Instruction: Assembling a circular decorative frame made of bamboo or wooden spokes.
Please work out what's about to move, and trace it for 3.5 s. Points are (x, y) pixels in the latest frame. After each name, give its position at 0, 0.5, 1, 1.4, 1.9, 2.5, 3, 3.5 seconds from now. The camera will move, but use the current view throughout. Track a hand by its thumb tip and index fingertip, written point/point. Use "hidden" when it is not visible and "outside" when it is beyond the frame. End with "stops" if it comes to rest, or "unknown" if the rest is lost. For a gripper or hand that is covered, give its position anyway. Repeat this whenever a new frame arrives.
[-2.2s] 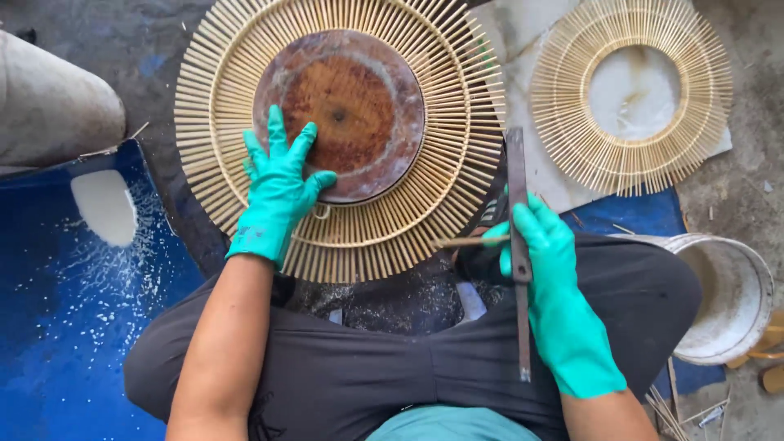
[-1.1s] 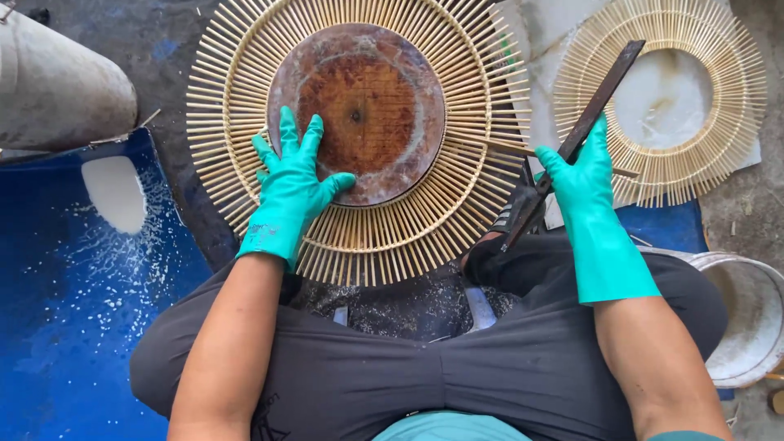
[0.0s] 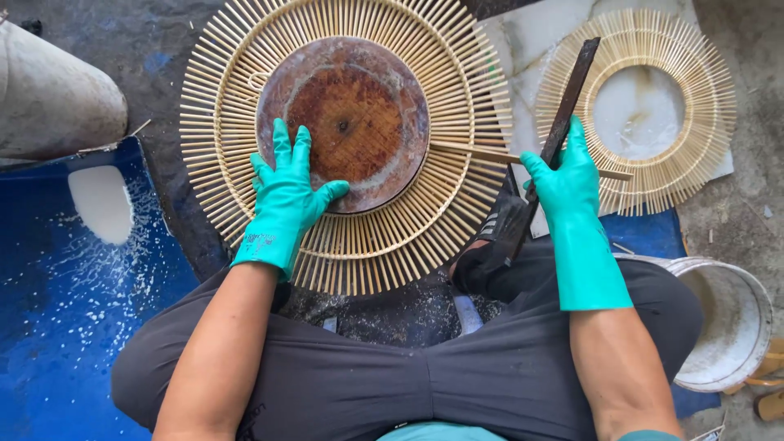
large bamboo spoke frame on a wooden disc: (343, 125) (338, 126) (343, 135) (338, 126) (341, 126) (342, 124) (332, 116) (337, 110)
long dark metal blade: (554, 147) (600, 215) (640, 186) (609, 133) (546, 144) (546, 135) outside (684, 328)
thin bamboo stick: (530, 160) (483, 212) (475, 208) (553, 165) (523, 168) (524, 160) outside (638, 276)
left hand: (345, 191)/(302, 127) (348, 195)/(301, 132) (340, 195)/(310, 136) (343, 191)/(306, 130) (334, 188)/(307, 123) (349, 193)/(310, 128) (334, 178)/(295, 125) (249, 222)/(189, 210)
right hand: (528, 155)/(578, 111) (516, 174)/(505, 147) (514, 179)/(507, 165) (552, 148)/(565, 159) (518, 155)/(530, 161) (522, 147)/(532, 155) outside (684, 309)/(670, 314)

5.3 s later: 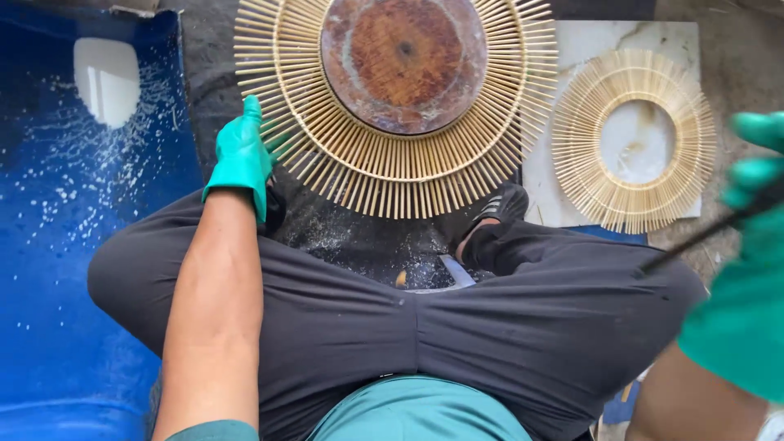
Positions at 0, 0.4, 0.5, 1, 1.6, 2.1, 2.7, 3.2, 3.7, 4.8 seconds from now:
large bamboo spoke frame on a wooden disc: (403, 51) (410, 65) (414, 67) (418, 58) (401, 60) (423, 35) outside outside (358, 11) (350, 48)
long dark metal blade: (735, 218) (486, 57) (485, 59) (491, 54) (508, 61) (529, 77) (587, 96) (554, 94) (696, 88) (452, 55)
left hand: (249, 96)/(265, 113) (258, 93)/(272, 96) (259, 92)/(273, 96) (242, 55)/(292, 62) outside/(335, 15) outside outside outside outside (353, 113)/(310, 42)
right hand: (734, 90)/(703, 118) (475, 69)/(486, 84) (472, 70)/(486, 87) (477, 56)/(489, 73) (477, 56)/(482, 83) (507, 60)/(500, 87) (574, 74)/(542, 104) (543, 82)/(552, 85) (686, 72)/(677, 62) (451, 79)/(454, 34)

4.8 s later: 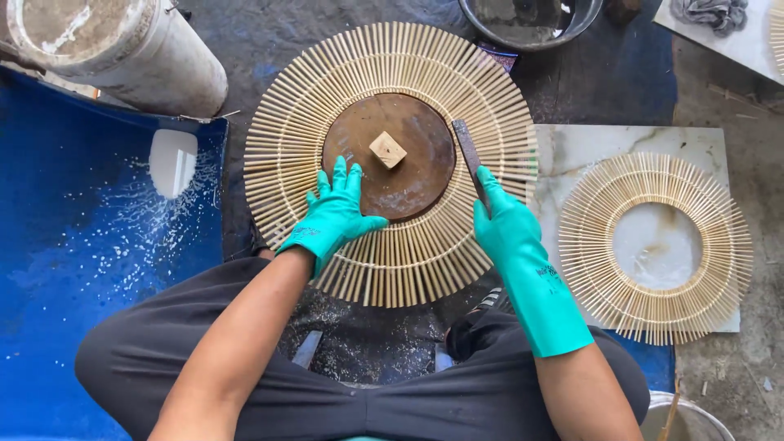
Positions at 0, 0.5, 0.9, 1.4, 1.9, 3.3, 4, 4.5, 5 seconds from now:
large bamboo spoke frame on a wooden disc: (390, 159) (399, 160) (406, 167) (400, 175) (390, 181) (389, 187) (382, 187) (385, 192) (379, 187)
long dark metal blade: (480, 186) (485, 209) (495, 237) (492, 241) (499, 302) (528, 327) (523, 327) (527, 332) (520, 327)
left hand: (385, 226)/(353, 163) (382, 232)/(368, 152) (403, 239)/(372, 167) (398, 238)/(371, 173) (397, 225)/(364, 167) (389, 237)/(376, 162) (389, 235)/(363, 165) (386, 235)/(370, 164) (393, 231)/(357, 163)
right hand: (478, 207)/(483, 169) (484, 231)/(485, 201) (485, 249)/(494, 220) (482, 242)/(491, 217) (500, 281)/(516, 254) (532, 299)/(541, 282) (529, 302)/(535, 284) stops

